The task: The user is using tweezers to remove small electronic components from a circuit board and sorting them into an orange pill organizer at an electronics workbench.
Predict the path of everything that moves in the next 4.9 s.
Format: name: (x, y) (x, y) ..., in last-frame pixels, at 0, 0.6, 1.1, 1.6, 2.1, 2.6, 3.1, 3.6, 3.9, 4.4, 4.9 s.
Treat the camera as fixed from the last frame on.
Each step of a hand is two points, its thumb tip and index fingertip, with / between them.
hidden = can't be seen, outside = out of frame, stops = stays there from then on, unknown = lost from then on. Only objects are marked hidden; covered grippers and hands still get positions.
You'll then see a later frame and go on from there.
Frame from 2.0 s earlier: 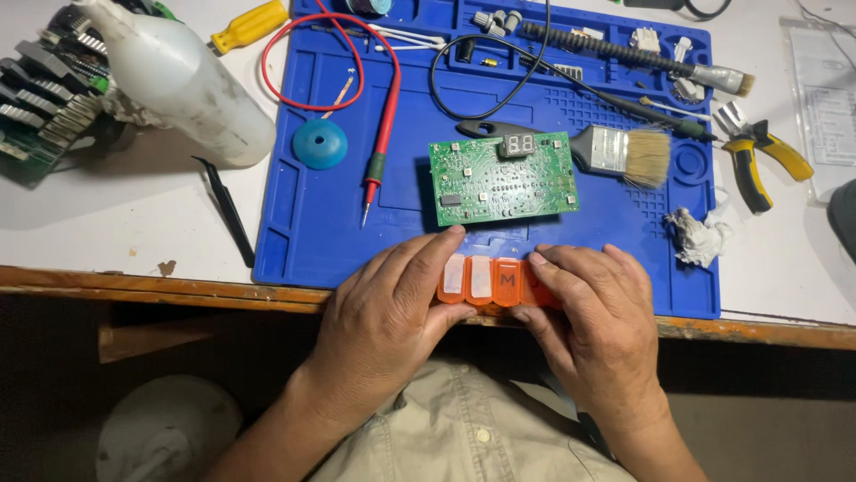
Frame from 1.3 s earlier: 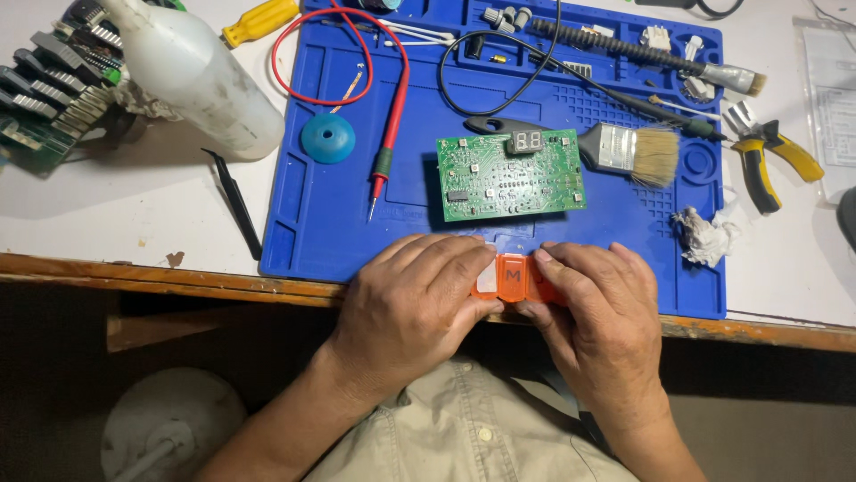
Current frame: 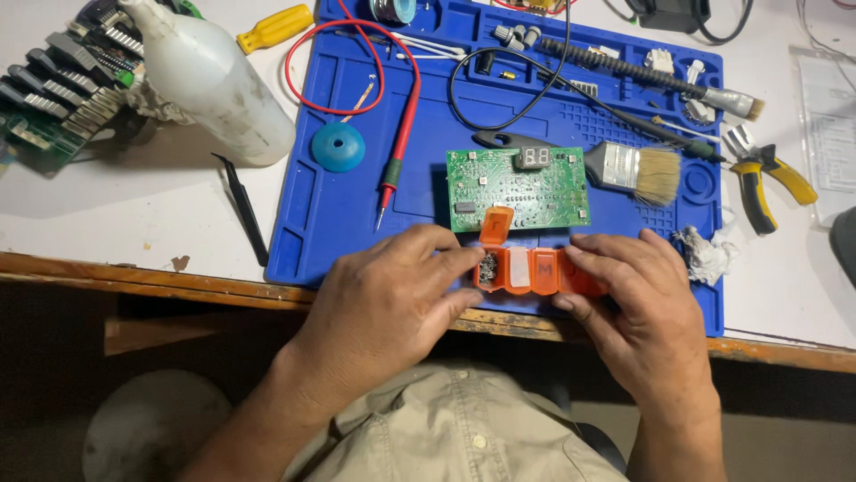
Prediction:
orange pill organizer: (559, 272) (580, 244) (587, 240) stops
silver tweezers: hidden hidden hidden hidden hidden hidden hidden hidden outside outside (716, 84)
left hand: (477, 311)/(479, 259) (501, 291)/(509, 254) (392, 245)/(383, 221) (377, 219)/(373, 187) (383, 220)/(380, 198) (385, 224)/(384, 199) (383, 223)/(382, 202) (385, 227)/(382, 202) (389, 225)/(386, 201) (386, 227)/(385, 202) (478, 277)/(460, 205)
right hand: (561, 310)/(571, 262) (584, 277)/(598, 239) (676, 284)/(689, 268) (788, 262)/(787, 247) outside outside outside outside outside outside (833, 42)/(834, 36)

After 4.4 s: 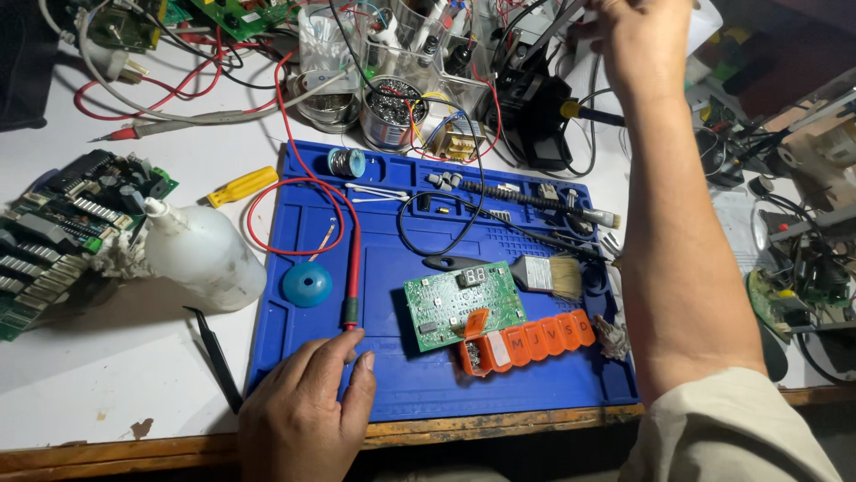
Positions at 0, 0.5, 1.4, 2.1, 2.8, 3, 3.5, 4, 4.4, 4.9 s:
silver tweezers: (559, 29) (600, 256) (583, 382) (581, 389) (568, 376) (564, 377) (580, 363) (606, 403) (609, 412) (616, 411)
left hand: (364, 360)/(361, 338) (461, 404)/(437, 343) (477, 394)/(472, 367) (474, 389)/(471, 366) (475, 388)/(472, 367) (476, 390)/(474, 367) (475, 386)/(473, 365) (475, 383)/(472, 369) (528, 421)/(520, 419) (526, 411)/(524, 403)
right hand: (600, 0)/(596, 4) (651, 226)/(651, 221) (569, 400)/(557, 383) (553, 401)/(542, 389) (552, 393)/(541, 377) (543, 391)/(534, 377) (576, 373)/(569, 365) (593, 417)/(585, 407) (587, 430)/(587, 416) (593, 430)/(593, 414)

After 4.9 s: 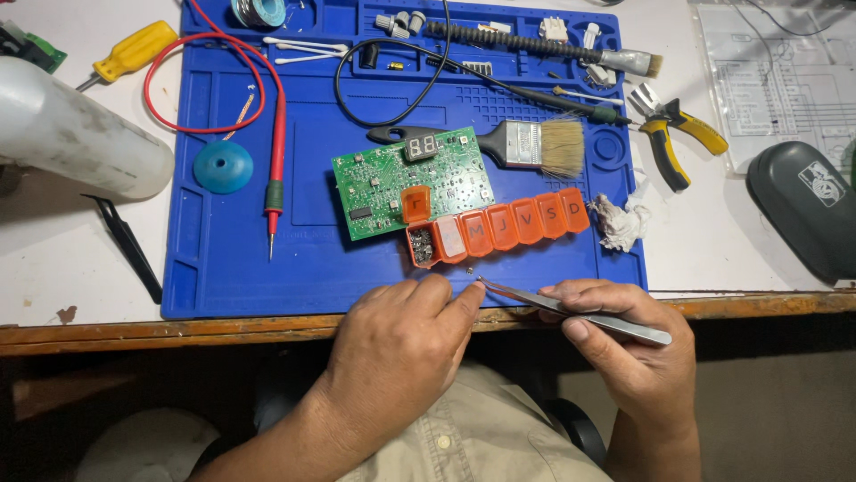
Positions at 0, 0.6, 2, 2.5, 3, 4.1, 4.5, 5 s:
silver tweezers: (578, 312) (607, 286) (577, 262) stops
dark gray glasses case: (804, 212) (804, 212) (804, 212) (804, 212) (804, 212) (788, 214) (717, 249) (656, 273)
left hand: (481, 309)/(478, 301) (469, 305)/(474, 275) (366, 389)/(402, 358) outside outside/(514, 458) (422, 411)/(455, 379) (738, 335)/(701, 274) (747, 334)/(720, 296)
right hand: (569, 332)/(572, 315) (621, 315)/(630, 304) outside outside outside (795, 222)/(825, 187) (731, 282)/(809, 243) (734, 342)/(722, 271)

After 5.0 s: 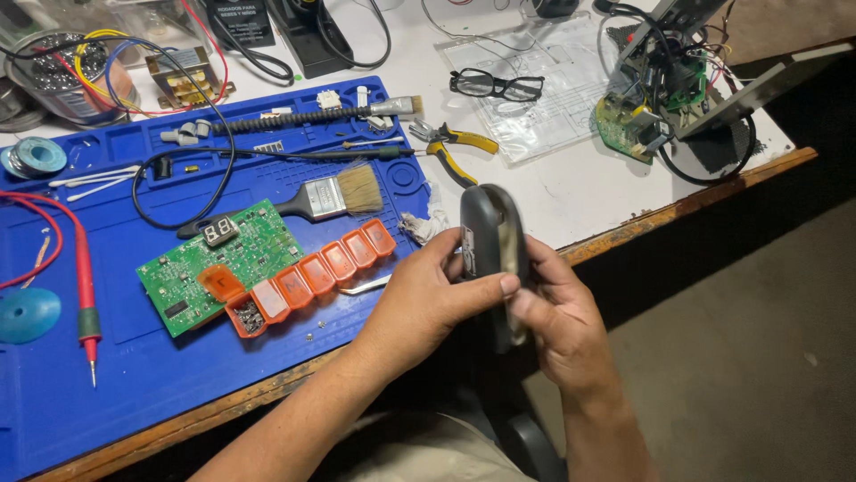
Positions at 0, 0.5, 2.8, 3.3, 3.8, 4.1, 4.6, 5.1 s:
dark gray glasses case: (492, 261) (507, 236) (550, 170) stops
left hand: (514, 287)/(504, 264) (534, 258)/(487, 237) unknown
right hand: (524, 296)/(508, 243) (519, 287)/(510, 280) unknown

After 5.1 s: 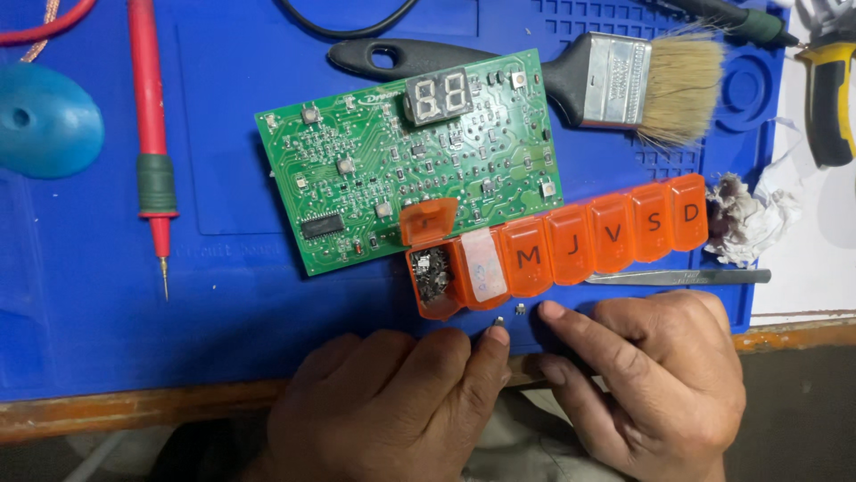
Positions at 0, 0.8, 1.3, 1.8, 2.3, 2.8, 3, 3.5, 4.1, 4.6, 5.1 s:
tiny metal push-button switch: (499, 321) (504, 312) hidden hidden hidden hidden hidden hidden hidden (526, 367) (475, 368)
left hand: (499, 348)/(498, 346) (509, 361)/(493, 347) (504, 333)/(493, 362) (469, 337)/(476, 360) (503, 323)/(500, 335) (515, 316)/(494, 337) (529, 319)/(493, 344) (476, 324)/(482, 343) unknown
right hand: (544, 365)/(552, 321) (523, 322)/(535, 318) (547, 321)/(540, 307) (571, 314)/(565, 300) (575, 326)/(565, 306) (573, 332)/(557, 309) (571, 331)/(555, 307) (576, 333)/(560, 312) (577, 428)/(547, 391) (540, 389)/(493, 353) (506, 381)/(471, 348)

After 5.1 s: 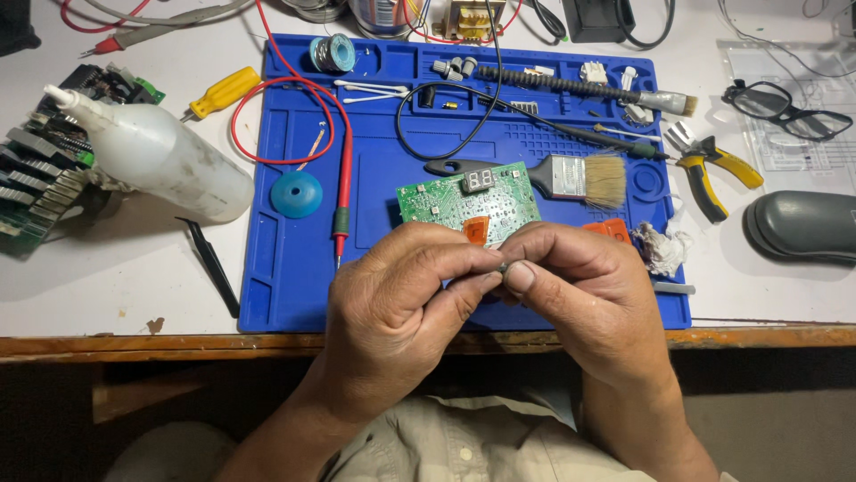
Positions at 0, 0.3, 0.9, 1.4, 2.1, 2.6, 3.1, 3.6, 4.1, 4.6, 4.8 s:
tiny metal push-button switch: (503, 268) (500, 271) (500, 275) (502, 277) (437, 279) (403, 280) stops
left hand: (499, 280)/(497, 264) (498, 284)/(495, 268) (498, 288)/(497, 272) (501, 290)/(500, 274) (438, 292)/(434, 287) (390, 310)/(394, 288) (372, 342)/(365, 320) (304, 323)/(298, 305) (390, 314)/(390, 302) (335, 319)/(330, 308) (218, 310)/(214, 303)
right hand: (515, 278)/(501, 281) (511, 281)/(501, 290) (510, 285)/(500, 292) (514, 288)/(502, 296) (545, 289)/(526, 277) (593, 297)/(588, 278) (645, 277)/(642, 256) (646, 279)/(642, 261) (617, 303)/(617, 291) (641, 295)/(641, 281) (640, 290)/(638, 274)

